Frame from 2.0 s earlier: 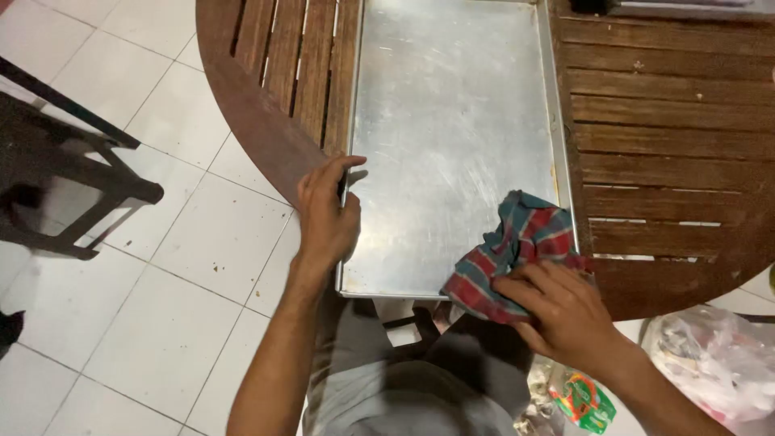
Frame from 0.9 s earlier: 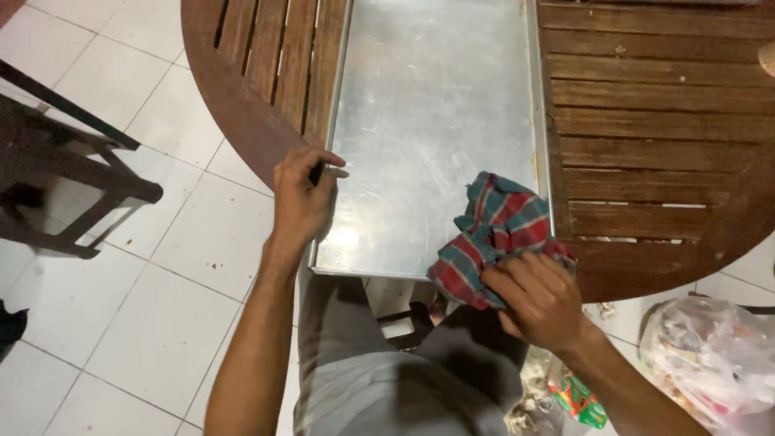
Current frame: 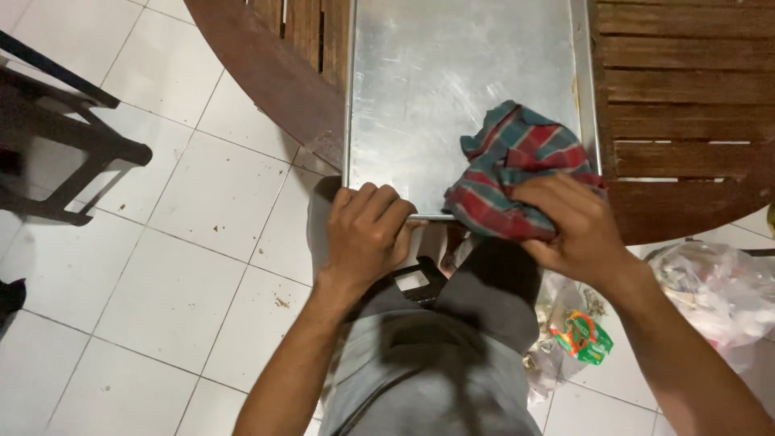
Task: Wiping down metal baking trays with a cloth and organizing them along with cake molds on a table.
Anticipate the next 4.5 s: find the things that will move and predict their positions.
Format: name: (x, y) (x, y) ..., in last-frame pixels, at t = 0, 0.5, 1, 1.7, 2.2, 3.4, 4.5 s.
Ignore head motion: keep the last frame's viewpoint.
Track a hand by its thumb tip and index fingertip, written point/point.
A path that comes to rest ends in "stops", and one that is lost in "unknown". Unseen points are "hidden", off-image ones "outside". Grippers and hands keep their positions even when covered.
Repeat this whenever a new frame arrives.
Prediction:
red and teal plaid cloth: (523, 170) (490, 157) (500, 154) (502, 153) (533, 151) (521, 136) (505, 134)
left hand: (413, 211)/(406, 218) (412, 210)/(416, 216) (431, 206)/(420, 215) (428, 208)/(417, 218) (417, 198)/(407, 209) (424, 201)/(412, 209) (443, 204)/(422, 209)
right hand: (510, 231)/(508, 197) (461, 220)/(457, 190) (474, 208)/(478, 188) (470, 211)/(475, 193) (521, 211)/(518, 187) (501, 193)/(498, 177) (489, 194)/(477, 178)

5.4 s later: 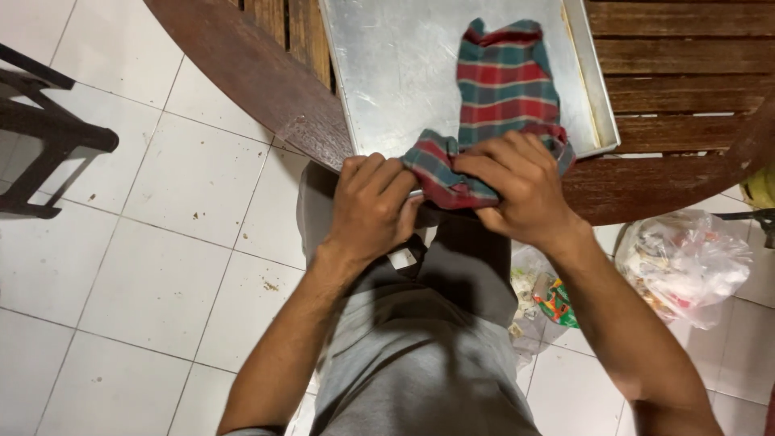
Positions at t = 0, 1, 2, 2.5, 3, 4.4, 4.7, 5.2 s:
red and teal plaid cloth: (499, 115) (539, 107) (541, 108) (506, 107) (475, 110) (536, 107) (484, 104) (517, 100)
left hand: (427, 190)/(406, 194) (419, 183)/(399, 195) (416, 182)/(400, 195) (418, 185)/(396, 191) (402, 187)/(396, 186) (412, 178)/(392, 179) (412, 181)/(398, 177) (418, 176)/(395, 177)
right hand: (464, 192)/(454, 166) (541, 178)/(530, 149) (538, 175)/(530, 149) (497, 182)/(495, 157) (443, 184)/(430, 161) (514, 171)/(516, 148) (449, 175)/(448, 154) (495, 165)/(494, 146)

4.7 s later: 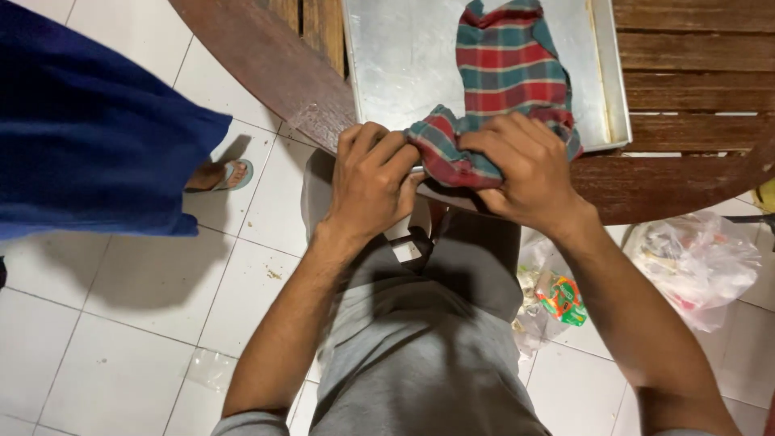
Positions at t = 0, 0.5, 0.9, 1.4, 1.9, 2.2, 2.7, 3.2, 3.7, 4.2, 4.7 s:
rectangular metal baking tray: (475, 24) (477, 27) (477, 22) (473, 19) outside outside outside outside outside outside outside
red and teal plaid cloth: (503, 97) (536, 95) (536, 92) (514, 92) (562, 93) (477, 94) (636, 58) (500, 109) (592, 56) (447, 111) (596, 66)
left hand: (424, 174)/(410, 170) (431, 170)/(408, 170) (430, 170)/(408, 169) (422, 167)/(408, 169) (426, 169)/(403, 173) (403, 169)/(399, 169) (484, 189)/(465, 143) (457, 189)/(438, 181) (316, 141)/(311, 142) (356, 164)/(319, 170) (377, 168)/(347, 160)
right hand: (463, 169)/(463, 148) (510, 161)/(510, 141) (514, 161)/(512, 139) (466, 167)/(468, 145) (566, 169)/(554, 138) (451, 176)/(432, 148) outside (452, 183)/(435, 159) (552, 94)/(559, 54) (391, 178)/(390, 159) (554, 121)/(556, 74)

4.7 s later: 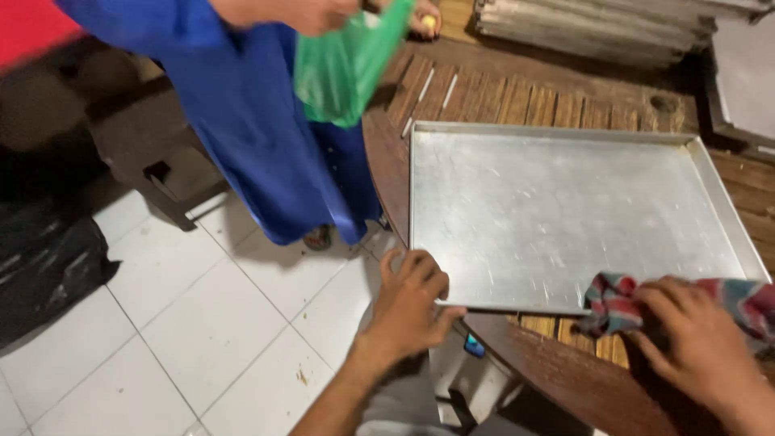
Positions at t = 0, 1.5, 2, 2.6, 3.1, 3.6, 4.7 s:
rectangular metal baking tray: (572, 216) (570, 221) (581, 219) (589, 223) (594, 231) (598, 235) (600, 245)
red and teal plaid cloth: (672, 300) (695, 304) (559, 295) (567, 294) (760, 319) (608, 312) (709, 341)
left hand: (464, 314)/(442, 298) (445, 300)/(434, 279) (447, 309)/(439, 298) (478, 320)/(450, 308) (468, 309)/(435, 293) (474, 312)/(478, 285) (452, 299)/(444, 300)
right hand: (628, 332)/(633, 293) (691, 297)/(720, 258) (475, 316)/(471, 297) (460, 318)/(456, 296) (683, 335)/(690, 301) (499, 318)/(501, 288) (592, 353)/(587, 339)

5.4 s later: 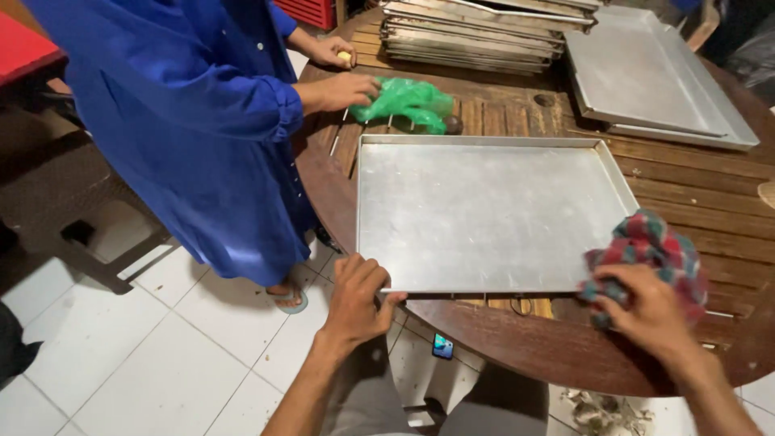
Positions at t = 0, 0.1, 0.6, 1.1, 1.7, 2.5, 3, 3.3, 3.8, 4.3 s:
rectangular metal baking tray: (499, 212) (500, 214) (503, 216) (525, 245) (519, 235) (524, 230) (529, 231) (517, 235) (543, 245) (520, 246)
red and teal plaid cloth: (644, 266) (622, 264) (537, 267) (624, 301) (660, 300) (653, 301) (578, 285) (671, 305) (614, 305) (708, 310)
left hand: (408, 293)/(385, 294) (414, 300)/(387, 298) (419, 309)/(385, 307) (442, 332)/(393, 328) (427, 313)/(384, 308) (429, 304)/(390, 293) (442, 295)/(407, 294) (437, 299)/(396, 306) (462, 314)/(435, 323) (444, 314)/(405, 311)
right hand: (602, 301)/(597, 275) (540, 299)/(539, 277) (475, 312)/(468, 285) (516, 335)/(511, 321) (607, 333)/(609, 306) (592, 334)/(595, 304) (457, 309)/(458, 287) (642, 341)/(639, 318) (461, 323)/(460, 303) (658, 342)/(662, 324)

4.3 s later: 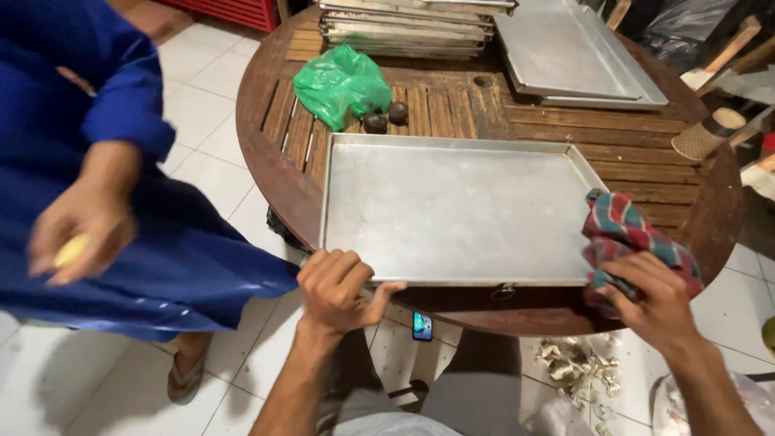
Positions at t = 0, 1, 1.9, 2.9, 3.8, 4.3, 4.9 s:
rectangular metal baking tray: (463, 208) (491, 216) (478, 213) (468, 221) (514, 217) (522, 210) (514, 209)
red and teal plaid cloth: (636, 248) (547, 227) (416, 178) (589, 174) (451, 267) (448, 291) (494, 290)
left hand: (401, 280)/(366, 284) (460, 319)/(432, 340) (420, 312)/(377, 325) (400, 306)/(361, 321) (439, 296)/(407, 300) (428, 291)/(416, 287) (429, 278)/(402, 284)
right hand: (600, 284)/(601, 267) (436, 238)/(445, 231) (353, 212)/(338, 193) (596, 192)/(592, 162) (462, 281)/(456, 254) (461, 313)/(449, 274) (515, 315)/(501, 280)

